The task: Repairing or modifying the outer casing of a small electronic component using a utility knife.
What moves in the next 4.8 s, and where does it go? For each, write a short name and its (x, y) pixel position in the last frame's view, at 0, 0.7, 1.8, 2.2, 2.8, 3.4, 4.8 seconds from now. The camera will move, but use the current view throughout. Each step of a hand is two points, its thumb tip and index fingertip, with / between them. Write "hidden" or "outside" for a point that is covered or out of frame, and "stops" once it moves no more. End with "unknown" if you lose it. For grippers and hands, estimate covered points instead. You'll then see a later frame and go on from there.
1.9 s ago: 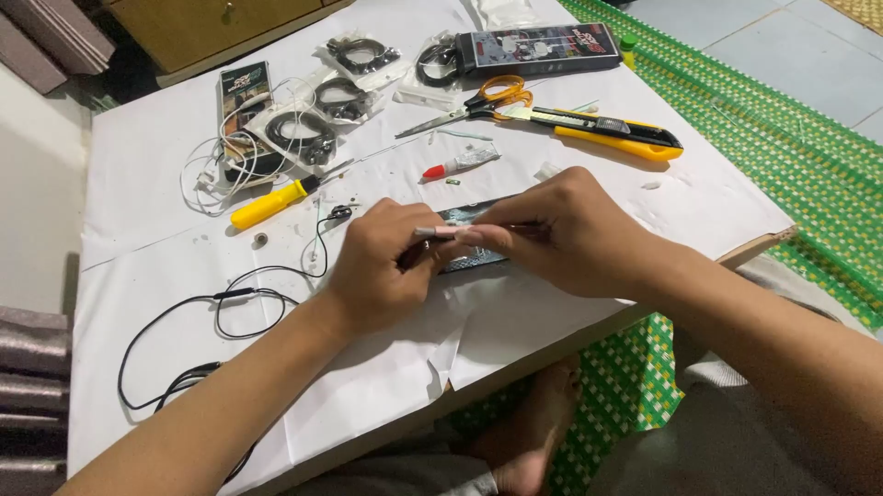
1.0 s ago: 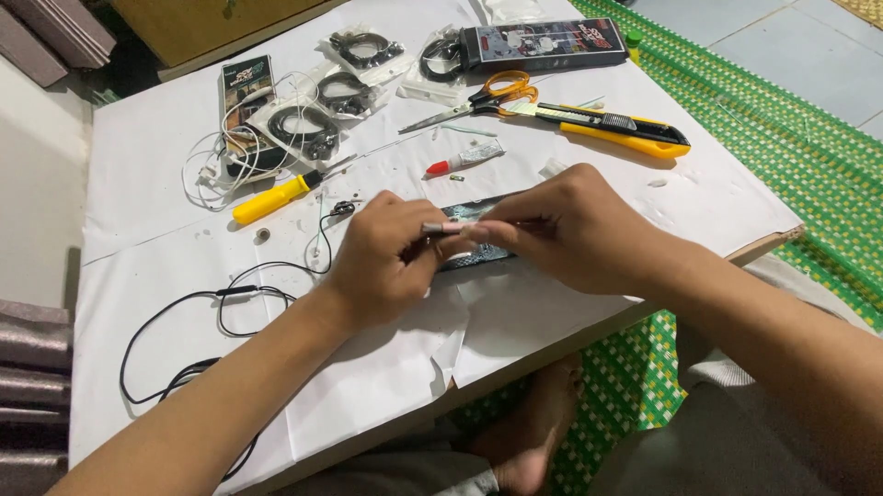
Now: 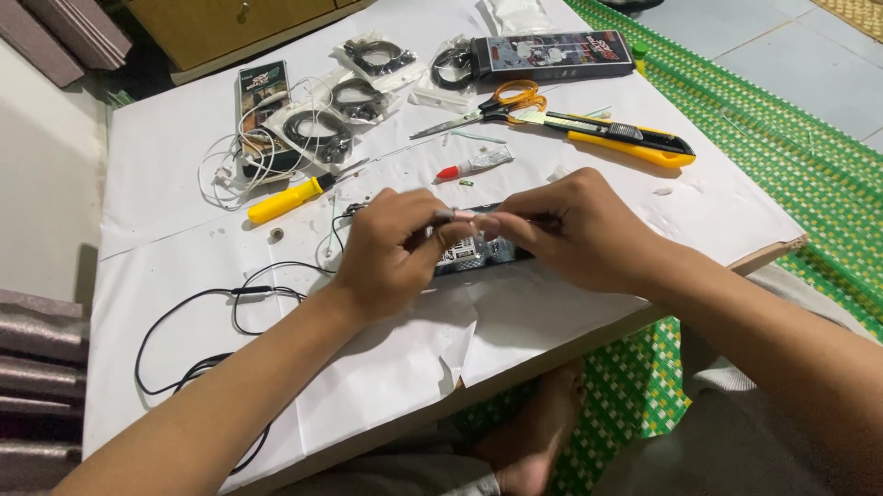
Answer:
small pink utility knife: (469, 216) (467, 229) (490, 195) (473, 221) (471, 225) (478, 211) (474, 211)
black wired earbud: hidden (438, 240) (448, 219) (450, 229) (455, 216) stops
left hand: (475, 235)/(465, 233) (477, 248)/(469, 245) (477, 237)/(458, 238) (477, 249)/(469, 237) (474, 252)/(460, 219) (470, 234)/(464, 222) (466, 228)/(470, 207)
right hand: (490, 229)/(481, 229) (491, 239)/(485, 240) (511, 207)/(515, 217) (492, 232)/(500, 250) (489, 230)/(495, 264) (492, 217)/(503, 258) (491, 221)/(501, 242)

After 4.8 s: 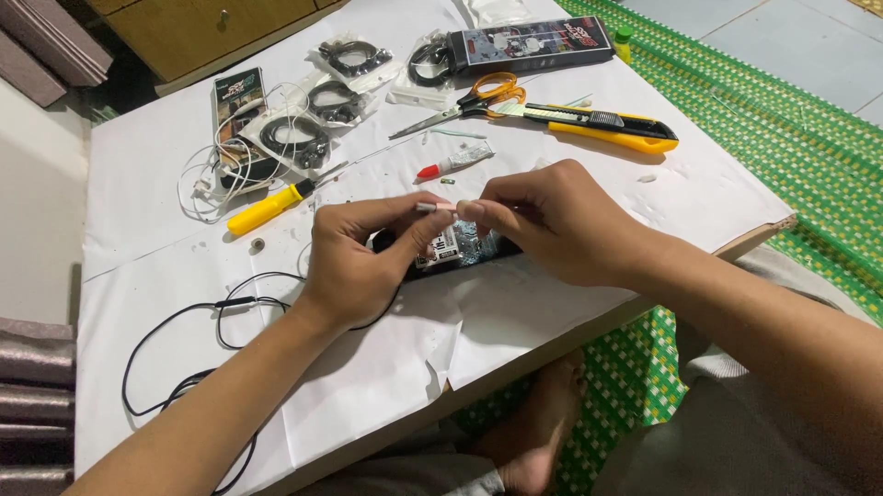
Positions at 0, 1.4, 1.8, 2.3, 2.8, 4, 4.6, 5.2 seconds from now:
black wired earbud: (439, 215) (442, 224) (436, 219) (438, 211) (429, 207) (427, 198) (433, 205) (434, 218)
left hand: (444, 226)/(448, 204) (442, 234)/(448, 217) (440, 229)/(446, 215) (438, 223)/(440, 208) (434, 217)/(435, 207) (423, 207)/(427, 196) (437, 224)/(440, 193) (443, 231)/(445, 210)
right hand: (470, 217)/(482, 238) (478, 224)/(489, 240) (476, 222)/(489, 237) (483, 210)/(489, 214) (469, 214)/(473, 218) (479, 200)/(489, 216) (472, 206)/(497, 233) (462, 221)/(467, 234)

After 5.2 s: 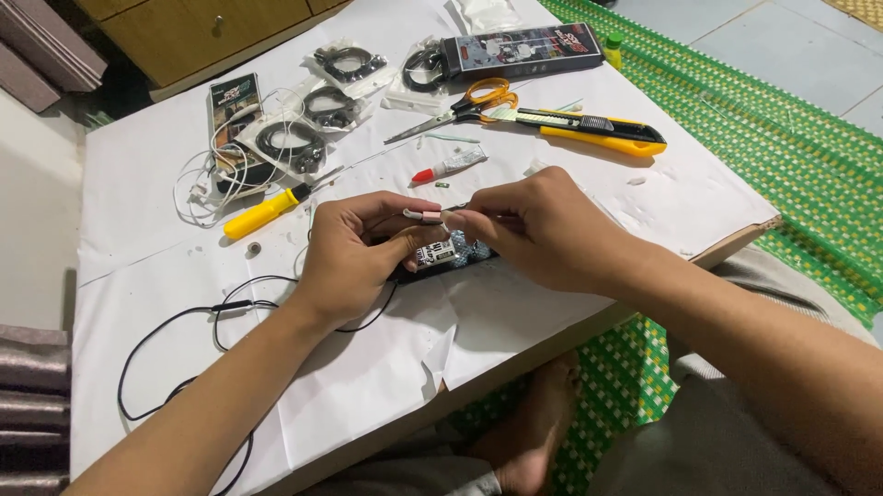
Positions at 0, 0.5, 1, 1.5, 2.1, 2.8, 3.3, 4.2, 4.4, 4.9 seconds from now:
small pink utility knife: (436, 216) (439, 220) (454, 226) (465, 219) (467, 214) (465, 208) (503, 202) stops
black wired earbud: (426, 222) (432, 225) (439, 224) (440, 224) (442, 215) (434, 209) (431, 207) (433, 210) (434, 212) (420, 205)
left hand: (436, 235)/(438, 213) (434, 239)/(441, 213) (438, 244)/(446, 220) (440, 243)/(444, 218) (437, 221)/(442, 212) (428, 212)/(432, 207) (427, 213)/(432, 202) (429, 214)/(438, 212) (429, 215)/(437, 216) (414, 199)/(434, 195)
right hand: (454, 224)/(460, 238) (461, 226)/(469, 240) (482, 231)/(503, 251) (480, 209)/(481, 236) (476, 208)/(497, 253) (479, 208)/(494, 242) (480, 211)/(493, 217) (477, 220)/(490, 215) stops

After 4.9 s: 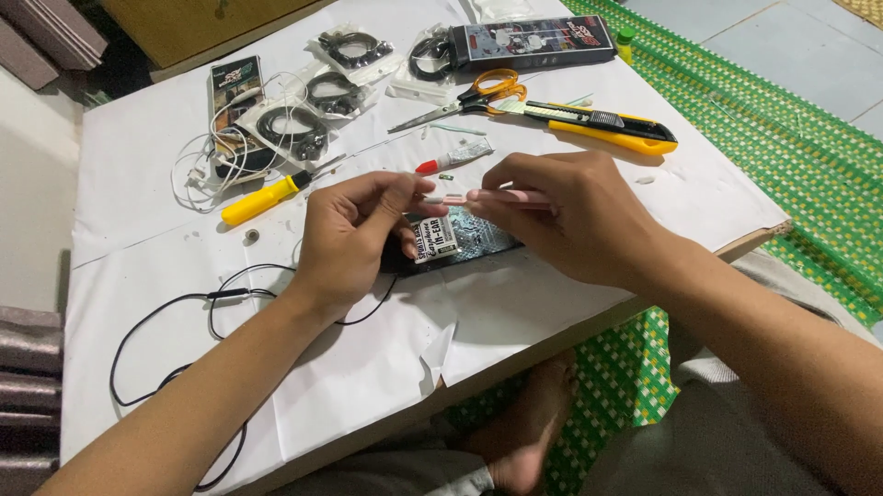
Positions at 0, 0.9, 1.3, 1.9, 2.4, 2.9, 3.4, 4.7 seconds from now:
small pink utility knife: (505, 197) (539, 127) (521, 159) (507, 193) (504, 191) (491, 210) (495, 234) (502, 240)
black wired earbud: (418, 194) (448, 226) (463, 241) (471, 253) (478, 263) (471, 239) (486, 246) (468, 253)
flat black earphone box with white label: (472, 230) (472, 230) (472, 230) (464, 241) (466, 221) (495, 222) stops
left hand: (411, 188)/(433, 185) (446, 244)/(456, 212) (449, 238)/(459, 186) (492, 277)/(477, 218) (508, 280)/(460, 275) (483, 242)/(427, 279) (489, 253)/(443, 278) (472, 266)/(454, 278)
right hand: (477, 209)/(485, 203) (494, 166)/(519, 175) (474, 235)/(492, 183) (465, 237)/(490, 232) (474, 217)/(482, 234) (508, 198)/(535, 273) (514, 219)/(524, 303) (510, 253)/(515, 265)

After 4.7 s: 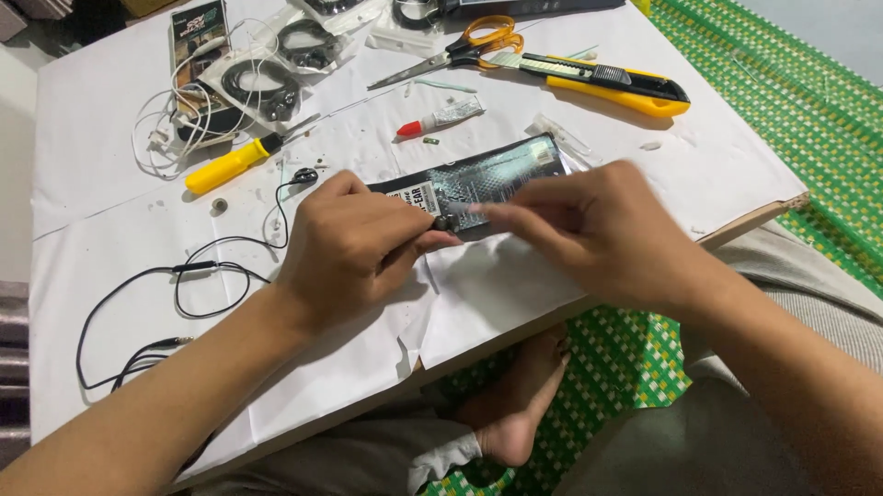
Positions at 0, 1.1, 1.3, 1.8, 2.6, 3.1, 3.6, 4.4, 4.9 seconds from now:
small pink utility knife: (486, 209) (493, 219) (499, 210) (549, 159) (545, 170) (544, 171) (540, 172) stops
left hand: (452, 237)/(434, 250) (451, 234)/(432, 252) (449, 233)/(432, 250) (431, 211)/(433, 169) (422, 206)/(412, 204) (412, 200)/(420, 133) (412, 208)/(440, 165) (399, 209)/(439, 161) (426, 214)/(438, 168)
right hand: (493, 224)/(500, 236) (495, 227)/(510, 243) (499, 219)/(509, 232) (523, 164)/(549, 175) (515, 180)/(532, 179) (514, 184)/(535, 183) (511, 185)/(534, 185) stops

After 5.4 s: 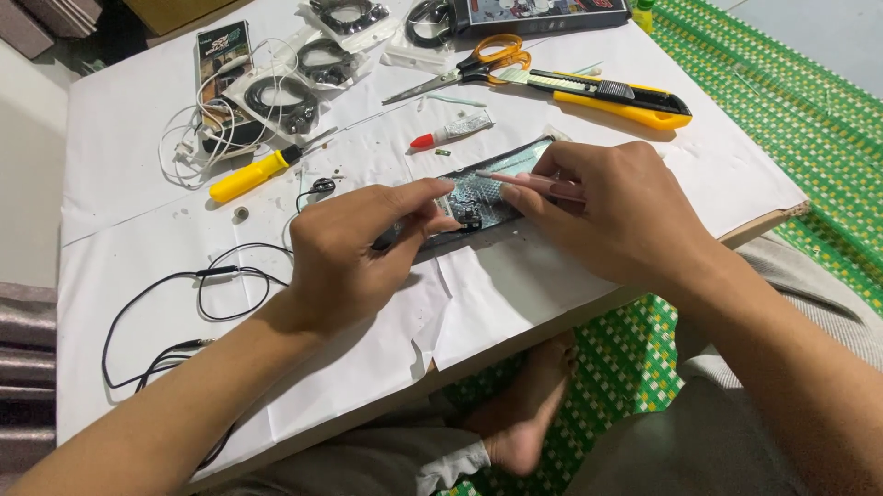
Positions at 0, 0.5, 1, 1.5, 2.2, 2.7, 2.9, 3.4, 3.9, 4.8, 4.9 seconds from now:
small pink utility knife: (541, 183) (503, 169) (496, 249) (496, 249) (516, 162) (500, 119) stops
yellow and black utility knife: (611, 98) (611, 98) (584, 82) (602, 68) (566, 87) (605, 184) (607, 197) (542, 183) (561, 177) (579, 212) (578, 223)
black wired earbud: (469, 222) (469, 222) (456, 212) (448, 207) (440, 200) (455, 203) (461, 213) (472, 221) (462, 208) (441, 216) (444, 218)
left hand: (444, 223)/(447, 183) (470, 245)/(472, 180) (454, 225)/(460, 199) (449, 219)/(450, 198) (436, 211)/(438, 216) (446, 217)/(448, 232) (458, 220)/(458, 237) (466, 223)/(464, 232) (473, 221)/(456, 219) (445, 199)/(432, 216) (446, 201)/(436, 218)
right hand: (510, 197)/(535, 195) (523, 176)/(547, 134) (560, 100)/(597, 56) (576, 106)/(585, 107) (530, 133)/(566, 105) (589, 216)/(588, 233) (573, 245)/(587, 235) (501, 229)/(484, 219) (535, 200)/(519, 192) (539, 239)/(562, 261) (540, 250)/(559, 257)

